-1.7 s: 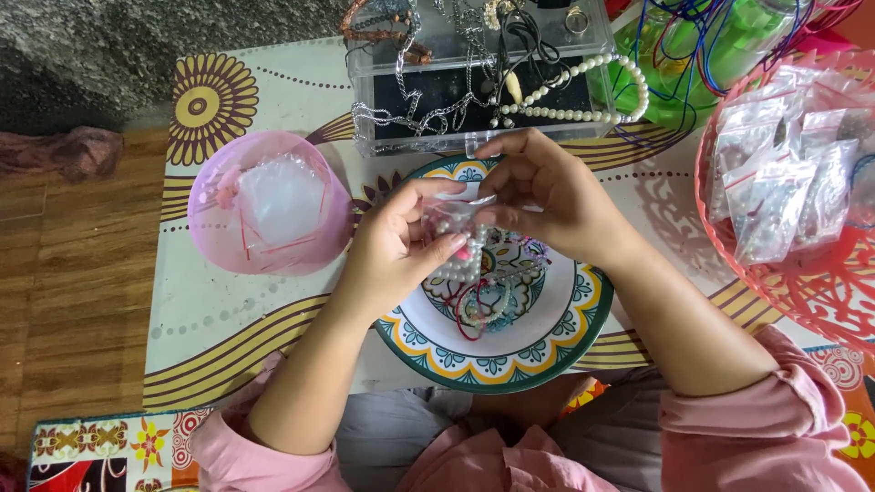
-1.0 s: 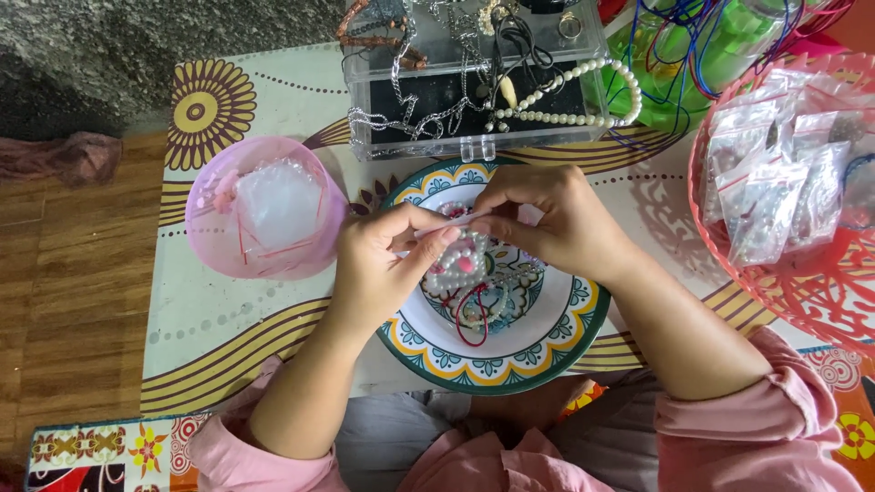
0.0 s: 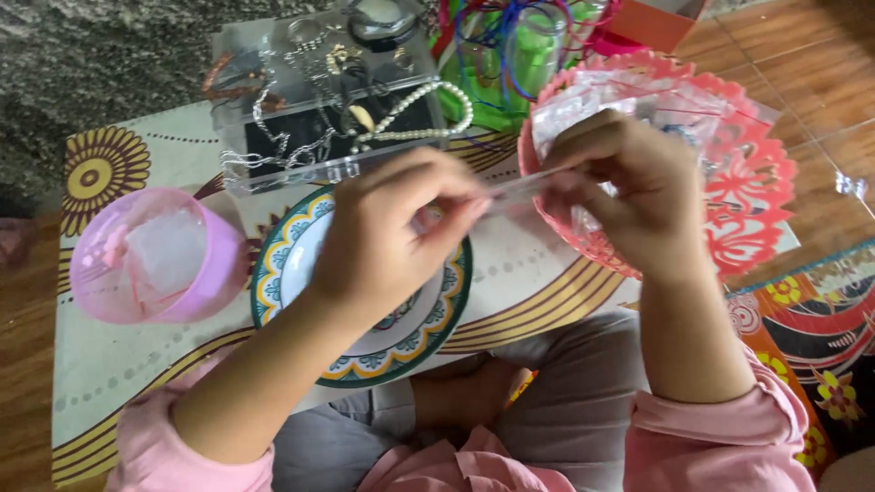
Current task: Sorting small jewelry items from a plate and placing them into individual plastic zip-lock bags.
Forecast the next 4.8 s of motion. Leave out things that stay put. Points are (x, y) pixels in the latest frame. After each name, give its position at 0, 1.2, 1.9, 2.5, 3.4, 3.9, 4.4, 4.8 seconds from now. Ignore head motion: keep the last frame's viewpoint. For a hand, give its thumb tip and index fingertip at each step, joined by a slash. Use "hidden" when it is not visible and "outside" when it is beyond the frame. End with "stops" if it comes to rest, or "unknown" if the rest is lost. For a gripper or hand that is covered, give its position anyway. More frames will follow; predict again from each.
zip bag with pearl and pink bead jewelry: (520, 194) (601, 190) stops
clear zip bag with red seal: hidden hidden hidden (165, 252) (313, 229) (285, 214) (302, 212) (308, 220)
left hand: (481, 204)/(480, 199) (188, 269)/(179, 252) (198, 268)/(194, 255) (151, 243)/(155, 244) (296, 237)/(289, 212) (312, 243)/(297, 231) (308, 244)/(295, 236) (269, 236)/(282, 211)
right hand: (552, 180)/(560, 166) (248, 283)/(240, 279) (202, 265)/(195, 268) (191, 229)/(170, 224) (321, 217)/(318, 208) (320, 260)/(316, 234) (327, 225)/(323, 229) (329, 219)/(327, 224)

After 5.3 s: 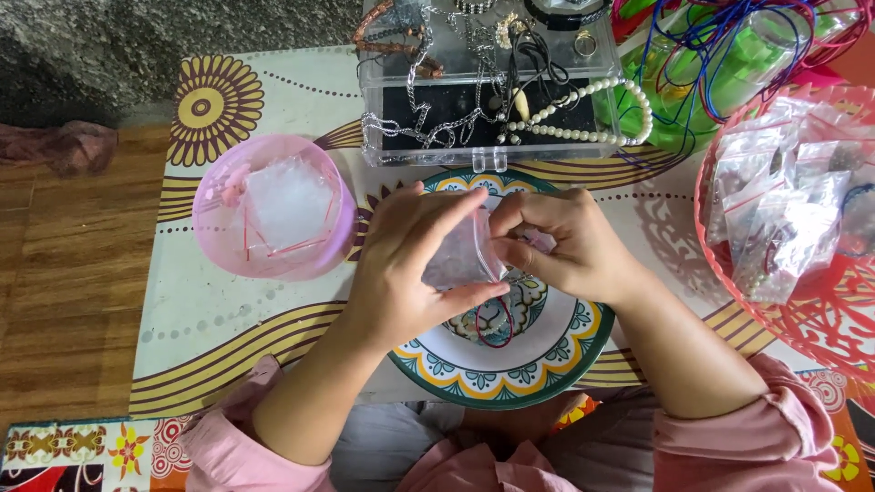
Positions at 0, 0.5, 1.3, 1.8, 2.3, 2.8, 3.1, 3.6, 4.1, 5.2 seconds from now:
clear zip bag with red seal: (461, 249) (459, 244) (441, 234) (450, 238) (459, 240) (455, 239) (453, 242) stops
red cord bracelet with beads: (494, 317) (494, 317) (494, 317) (611, 210) (554, 215) (521, 229) (495, 237) (478, 230) (468, 237) (462, 243)
left hand: (503, 286)/(481, 195) (492, 268)/(473, 208) (486, 261)/(451, 190) (493, 271)/(462, 195) (496, 278)/(477, 206) (487, 267)/(464, 199) (488, 266)/(468, 203) (485, 262)/(468, 197) (483, 262)/(470, 197) (496, 280)/(477, 185)
right hand: (508, 251)/(504, 245) (512, 258)/(478, 253) (536, 304)/(505, 281) (574, 241)/(570, 220) (522, 242)/(555, 193) (506, 243)/(502, 224) (500, 240)/(515, 222) (501, 259)/(500, 229) (498, 248)/(494, 235) (495, 249)/(488, 232)

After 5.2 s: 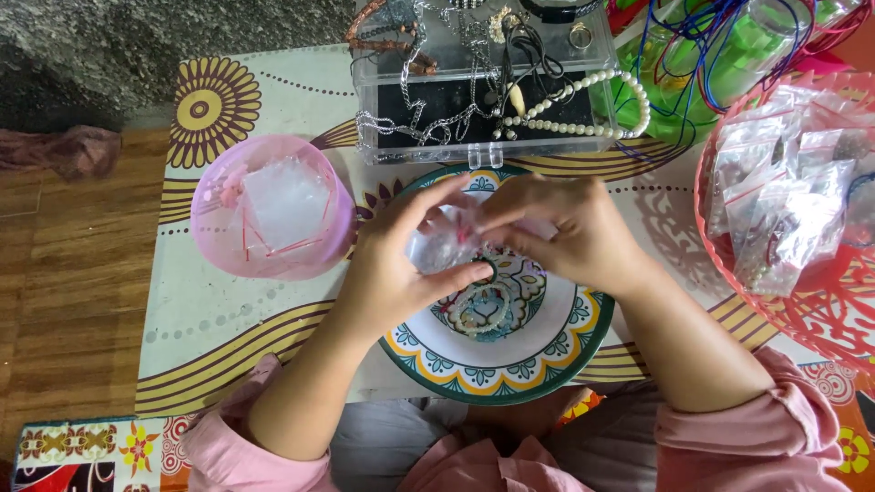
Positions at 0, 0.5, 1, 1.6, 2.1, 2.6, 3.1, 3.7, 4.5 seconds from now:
clear zip bag with red seal: (444, 239) (458, 220) (463, 232) (422, 211) (430, 211) (431, 214) (433, 215) (455, 228) (462, 242)
red cord bracelet with beads: (455, 236) (472, 215) (478, 226) (418, 215) (426, 217) (427, 218) (427, 218) (448, 228) (467, 242)
left hand: (490, 274)/(468, 178) (468, 273)/(459, 198) (468, 263)/(470, 210) (430, 212)/(437, 196) (409, 204)/(435, 194) (408, 202)/(438, 199) (410, 206)/(437, 201) (436, 217)/(448, 208) (458, 233)/(464, 221)
right hand: (488, 243)/(480, 225) (501, 223)/(509, 158) (502, 230)/(488, 170) (476, 282)/(451, 288) (487, 278)/(484, 270) (496, 267)/(487, 257) (481, 248)/(474, 243) (488, 241)/(476, 198) (485, 222)/(482, 214)

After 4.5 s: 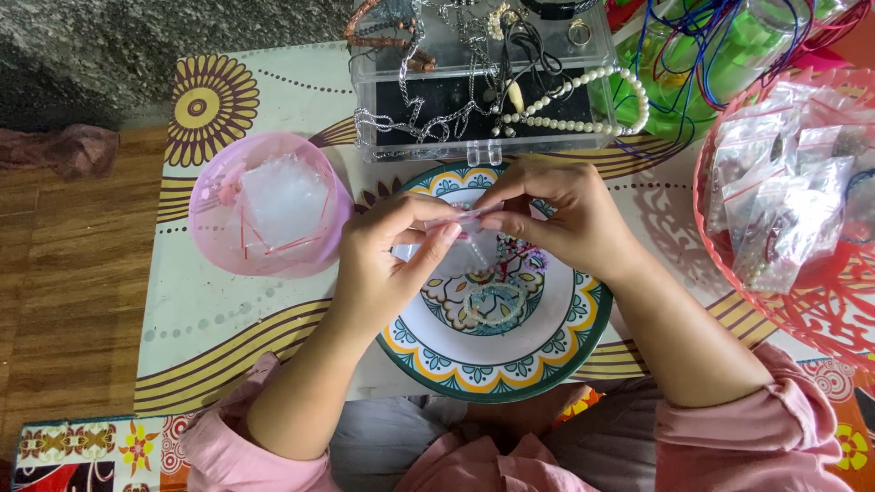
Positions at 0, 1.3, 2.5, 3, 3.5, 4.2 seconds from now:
left hand: (458, 229)/(464, 218) (457, 231)/(446, 227) (459, 231)/(461, 221) (455, 226)/(456, 213) (452, 228)/(453, 214) (464, 231)/(466, 230)
right hand: (485, 218)/(482, 211) (481, 228)/(477, 224) (472, 228)/(472, 224) (480, 219)/(478, 215) (482, 219)/(482, 215) (476, 231)/(474, 231)

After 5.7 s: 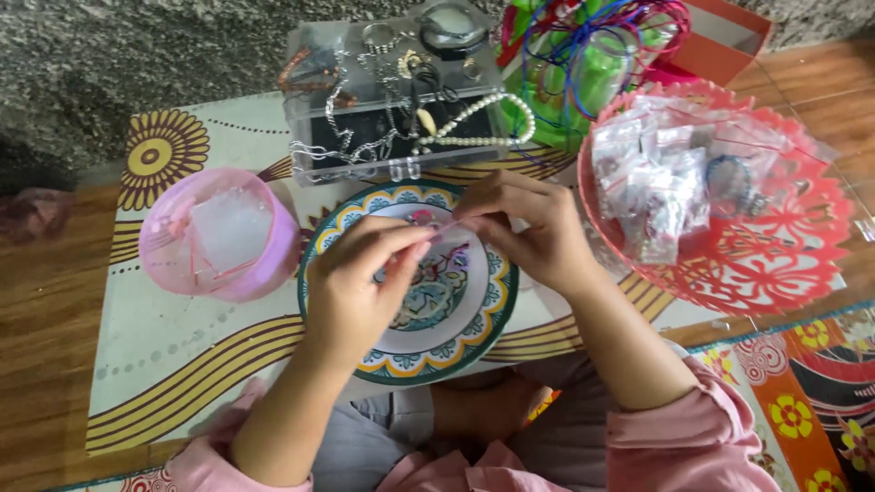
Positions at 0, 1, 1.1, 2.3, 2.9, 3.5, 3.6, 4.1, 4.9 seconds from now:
clear zip bag with red seal: (446, 239) (673, 226) (684, 219) (639, 213) stops
red cord bracelet with beads: hidden (676, 218) (687, 209) hidden hidden hidden hidden (626, 208) (626, 208)
clear zip bag with red seal: hidden hidden hidden hidden (235, 226) (210, 235) (204, 230) (323, 198) (368, 193)
left hand: (424, 240)/(433, 233) (633, 254)/(668, 206) (630, 254)/(665, 204) (231, 249)/(229, 223) (238, 263)/(237, 242) (197, 250)/(213, 239) (194, 247)/(209, 235) (337, 219)/(332, 210) (393, 224)/(386, 240)
right hand: (459, 217)/(454, 218) (719, 200)/(720, 185) (735, 196)/(732, 181) (282, 230)/(262, 234) (269, 263)/(262, 258) (252, 253)/(214, 234) (252, 249)/(214, 226) (334, 210)/(317, 187) (403, 245)/(402, 225)

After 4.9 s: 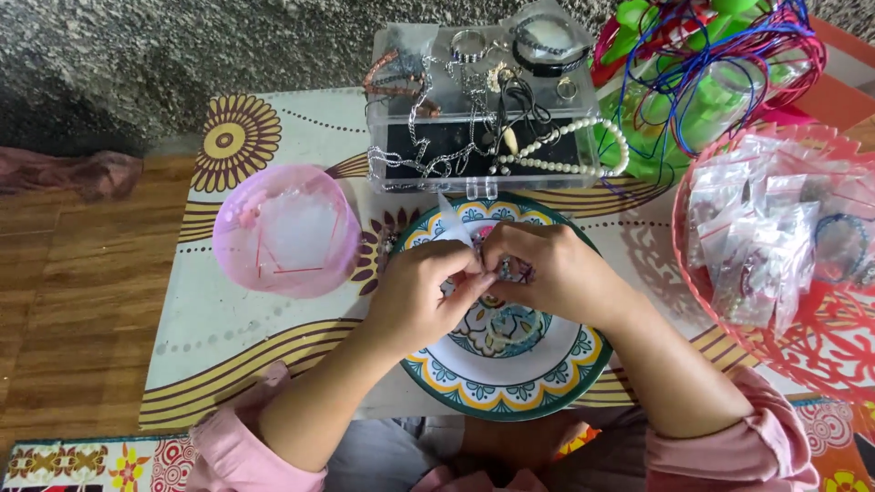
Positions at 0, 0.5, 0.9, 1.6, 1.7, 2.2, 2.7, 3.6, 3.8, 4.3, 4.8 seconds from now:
clear zip bag with red seal: (459, 232) (459, 236) (466, 253) (456, 264) (446, 259) (462, 229) (461, 228) (445, 264) (445, 256) (442, 252) (445, 260)
small pink and white beaded jewelry: hidden hidden hidden hidden hidden hidden hidden (508, 288) (508, 288) (505, 286) (491, 244)
left hand: (486, 271)/(475, 288) (483, 272)/(471, 281) (465, 267)/(447, 282) (473, 270)/(483, 238) (450, 251)/(463, 227) (442, 239)/(437, 199) (429, 219)/(416, 175) (480, 299)/(468, 226) (479, 295)/(472, 219) stops
right hand: (487, 290)/(491, 272) (490, 276)/(484, 274) (504, 262)/(501, 257) (487, 270)/(484, 261) (486, 268)/(483, 261) (518, 220)/(504, 229) (489, 246)/(503, 226) (511, 248)/(487, 240) (507, 285)/(499, 264) (503, 300)/(490, 285) (522, 248)/(511, 239)

